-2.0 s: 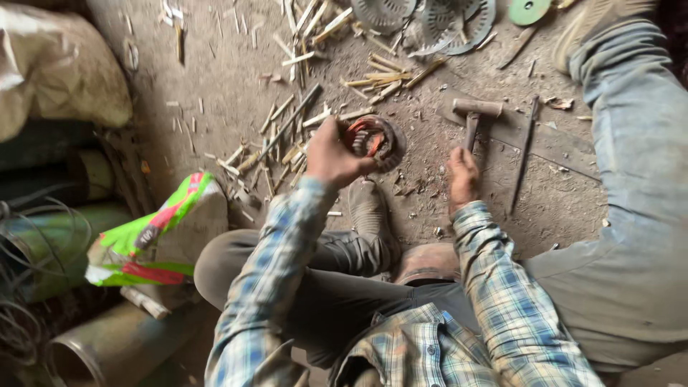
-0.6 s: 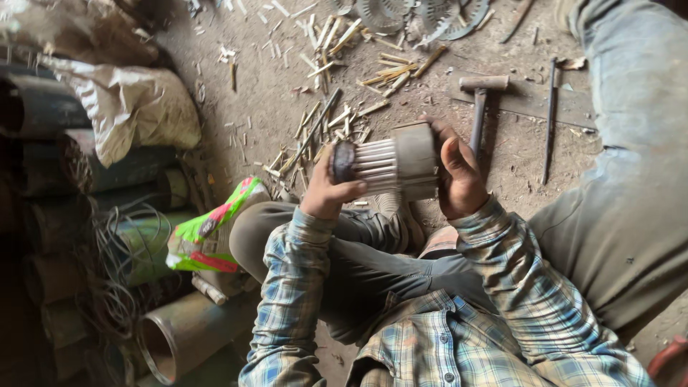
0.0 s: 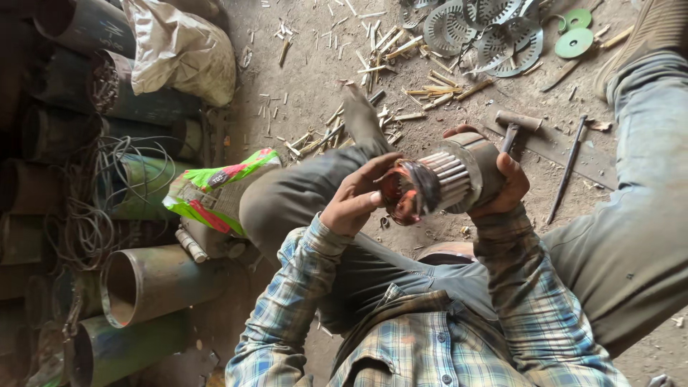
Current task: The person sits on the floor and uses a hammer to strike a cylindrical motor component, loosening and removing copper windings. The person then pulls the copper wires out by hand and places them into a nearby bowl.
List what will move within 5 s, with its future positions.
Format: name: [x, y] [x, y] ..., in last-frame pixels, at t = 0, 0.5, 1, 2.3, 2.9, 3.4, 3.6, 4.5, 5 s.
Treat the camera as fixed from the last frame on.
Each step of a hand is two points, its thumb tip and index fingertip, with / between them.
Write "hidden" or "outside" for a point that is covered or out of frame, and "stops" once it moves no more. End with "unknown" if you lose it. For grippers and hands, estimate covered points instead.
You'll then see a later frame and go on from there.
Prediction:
cylindrical motor stator with copper windings: [444, 180] [440, 188] [434, 210] [405, 182] [407, 183] [416, 209] [413, 223] [413, 217] [396, 197]
metal hammer: [510, 138] [510, 138] [510, 138] [448, 185] [446, 187] [478, 202] [466, 198] [517, 194] [479, 168]
left hand: [383, 201]/[398, 153] [411, 199]/[417, 183] [411, 226]/[419, 227] [402, 191]/[406, 191] [402, 195]/[407, 195] [403, 217]/[399, 218] [406, 225]/[401, 223] [402, 220]/[398, 221] [388, 201]/[391, 207]
right hand: [507, 155]/[456, 133] [480, 159]/[442, 153] [452, 165]/[444, 179] [449, 207]/[453, 196] [461, 211]/[459, 200] [459, 205]/[458, 199] [484, 227]/[484, 223] [467, 199]/[466, 195] [471, 198]/[472, 195]

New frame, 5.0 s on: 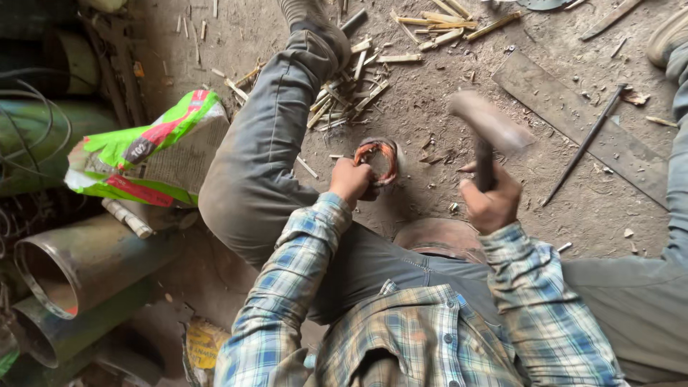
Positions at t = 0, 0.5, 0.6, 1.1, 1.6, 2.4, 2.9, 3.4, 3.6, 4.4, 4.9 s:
cylindrical motor stator with copper windings: [377, 162] [365, 138] [364, 141] [362, 136] [397, 174] [393, 205] [394, 210] [385, 151] [372, 164] [387, 142] [390, 136]
metal hammer: [485, 148] [455, 155] [476, 148] [449, 146] [448, 150] [456, 155] [441, 167] [436, 158] [454, 147] [456, 130] [468, 128]
left hand: [368, 167]/[371, 174] [364, 149]/[367, 151] [361, 150]/[363, 151] [364, 146]/[362, 151] [384, 176]/[381, 181] [402, 226]/[384, 214] [402, 222]/[385, 211] [375, 159]/[366, 161] [363, 163]/[356, 166] [377, 175]/[369, 128] [387, 153]/[377, 117]
right hand: [470, 183]/[470, 177] [460, 191]/[465, 178] [465, 185]/[469, 174] [456, 182]/[457, 172] [460, 184]/[462, 174] [455, 185]/[458, 178] [460, 191]/[458, 182] [453, 191]/[452, 178] [461, 185]/[463, 177] [449, 172]/[454, 169] [458, 161]/[465, 165]

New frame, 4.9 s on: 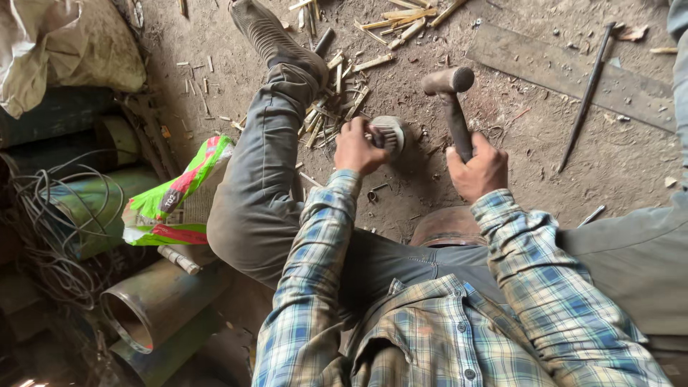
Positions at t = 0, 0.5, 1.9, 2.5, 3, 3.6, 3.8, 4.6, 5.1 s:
cylindrical motor stator with copper windings: [384, 138] [370, 130] [374, 137] [384, 131] [382, 136] [371, 130] [367, 137] [351, 130] [357, 135]
metal hammer: [455, 112] [426, 142] [459, 113] [435, 123] [480, 136] [433, 137] [443, 135] [461, 135] [468, 134]
left hand: [384, 155]/[368, 123] [381, 148]/[359, 114] [380, 146]/[353, 123] [375, 163]/[384, 106] [390, 156]/[360, 120] [379, 148]/[346, 125] [354, 120]/[333, 106] [363, 145]/[346, 140] [376, 151]/[359, 151]
right hand: [451, 147]/[461, 149] [444, 163]/[449, 151] [470, 156]/[477, 145] [448, 160]/[454, 154] [450, 151]/[456, 147] [439, 154]/[442, 152] [460, 166]/[464, 155] [444, 140]/[455, 139] [450, 147]/[463, 142]

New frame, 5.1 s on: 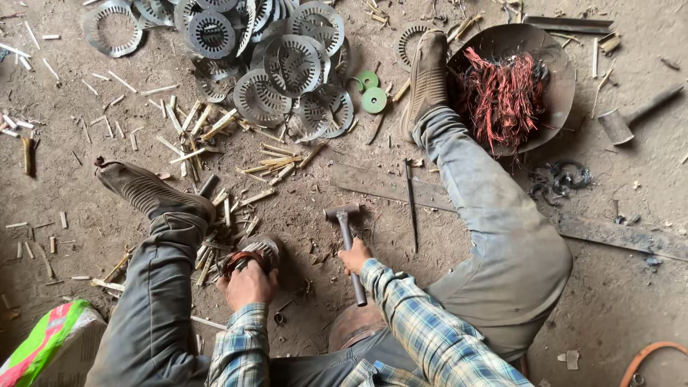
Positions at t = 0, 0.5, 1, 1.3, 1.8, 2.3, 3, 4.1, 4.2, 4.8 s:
left hand: [274, 271]/[256, 275] [261, 269]/[258, 278] [262, 262]/[262, 268] [270, 262]/[258, 267] [280, 260]/[262, 273] stops

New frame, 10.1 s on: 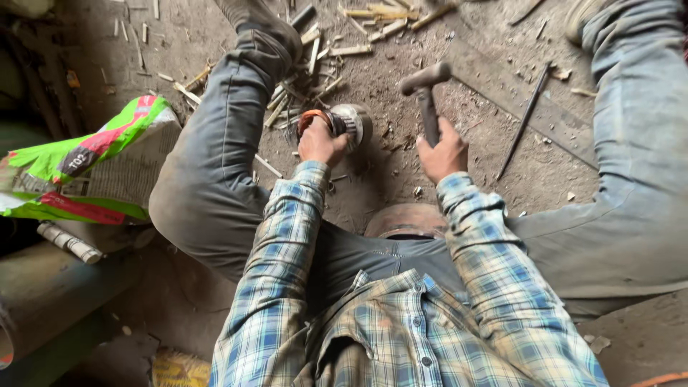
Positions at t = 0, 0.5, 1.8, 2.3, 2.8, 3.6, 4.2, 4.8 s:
cylindrical motor stator with copper windings: [339, 128] [346, 122] [329, 123] [331, 115] [359, 124] [348, 145] [367, 138] [393, 170]
metal hammer: [428, 104] [407, 122] [396, 142] [391, 144] [429, 117] stops
left hand: [351, 133]/[327, 119] [353, 142]/[344, 130] [345, 122]/[336, 117] [354, 122]/[336, 109] [335, 138]/[330, 117] [279, 119]/[297, 112] [307, 120]/[324, 116] [343, 147]/[353, 162]
right hand: [419, 136]/[430, 125] [399, 139]/[411, 115] [403, 156]/[408, 135] [397, 161]/[400, 135] [429, 120]/[415, 115] [425, 122]/[386, 118] [443, 121]/[399, 121] [474, 129]/[420, 132]

